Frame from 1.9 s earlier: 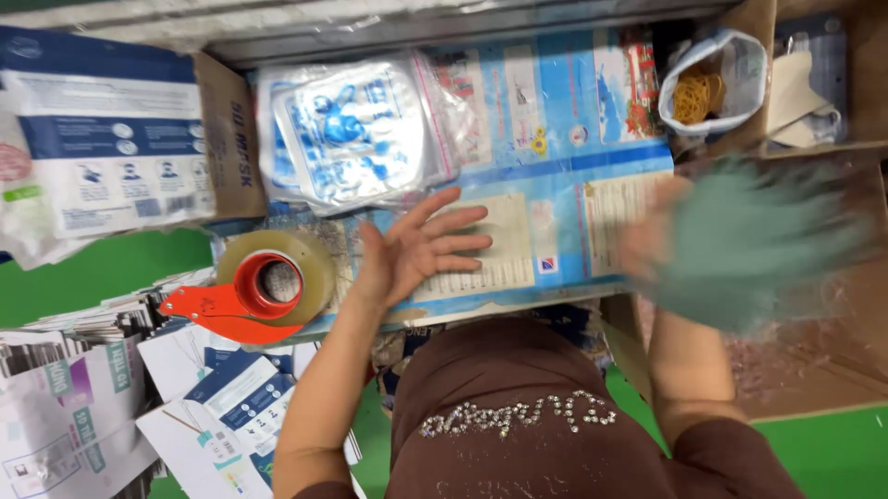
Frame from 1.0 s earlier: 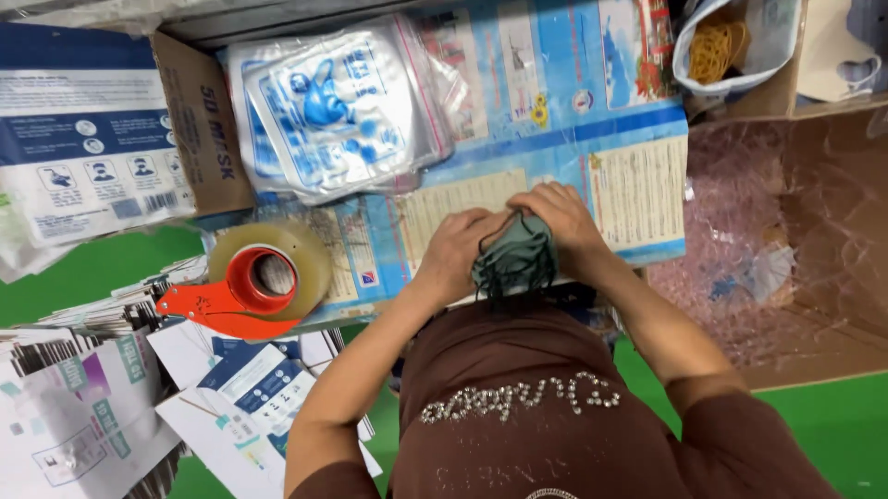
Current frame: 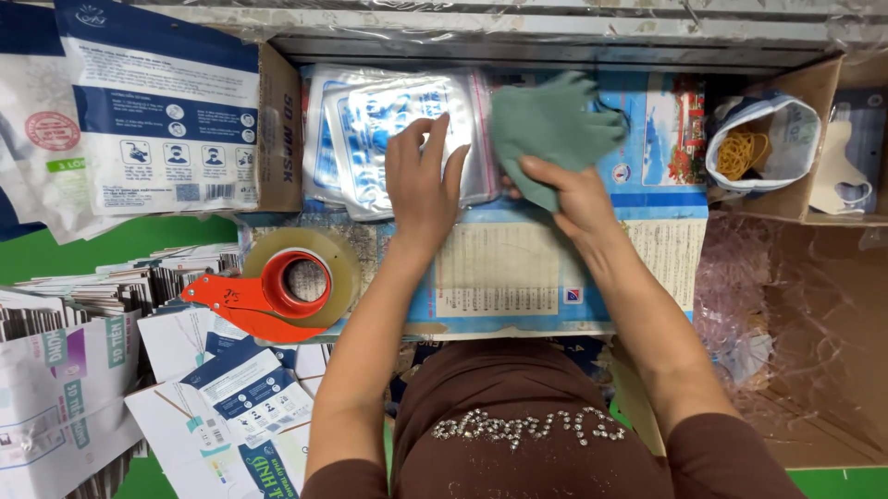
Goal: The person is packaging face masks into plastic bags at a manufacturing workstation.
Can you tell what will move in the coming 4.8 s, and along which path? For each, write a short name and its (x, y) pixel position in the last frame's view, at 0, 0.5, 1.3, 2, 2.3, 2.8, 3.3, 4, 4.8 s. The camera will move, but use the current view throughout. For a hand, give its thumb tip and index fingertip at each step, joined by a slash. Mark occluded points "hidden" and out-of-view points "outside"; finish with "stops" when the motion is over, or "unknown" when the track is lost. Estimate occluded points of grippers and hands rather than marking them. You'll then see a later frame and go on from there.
stack of green face masks: (552, 132) (527, 166) (525, 293) (539, 260) (541, 304) (552, 325) (564, 303) (571, 366) (453, 86)
clear plastic bag: (409, 139) (428, 157) (532, 279) (552, 244) (544, 282) (555, 305) (566, 287) (569, 366) (453, 73)
left hand: (462, 147)/(450, 117) (448, 166)/(446, 155) (545, 314)/(553, 293) (517, 267)/(495, 266) (521, 282)/(522, 244) (538, 305)/(537, 231) (541, 269)/(563, 252) (515, 313)/(535, 310) (401, 125)/(380, 110)
right hand: (523, 161)/(521, 140) (505, 198)/(505, 172) (524, 315)/(516, 301) (586, 261)/(654, 203) (621, 241)/(687, 201) (554, 241)/(554, 219) (807, 314)/(810, 331) (617, 329)/(616, 320) (628, 236)/(633, 216)

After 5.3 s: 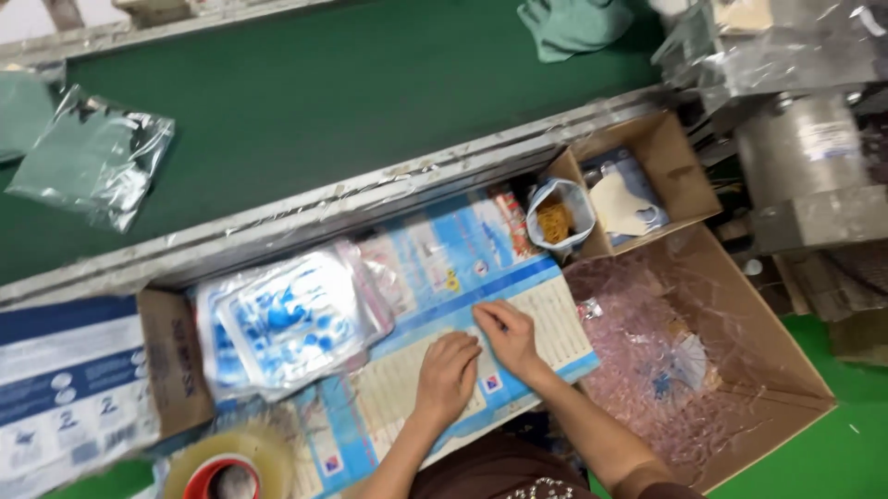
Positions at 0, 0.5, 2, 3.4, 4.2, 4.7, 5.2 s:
stack of green face masks: (572, 25) (572, 25) (519, 29) (460, 373) (446, 398) (464, 417) (440, 418)
left hand: (477, 360)/(480, 349) (476, 356)/(479, 348) (480, 357)/(482, 351) (328, 382)/(412, 362) (437, 410)/(428, 384) (456, 422)/(466, 400) (432, 408)/(433, 386)
right hand: (480, 311)/(480, 306) (478, 313)/(478, 306) (432, 99)/(456, 4) (461, 373)/(450, 325) (470, 394)/(449, 365) (461, 397)/(439, 365) (444, 403)/(432, 385)

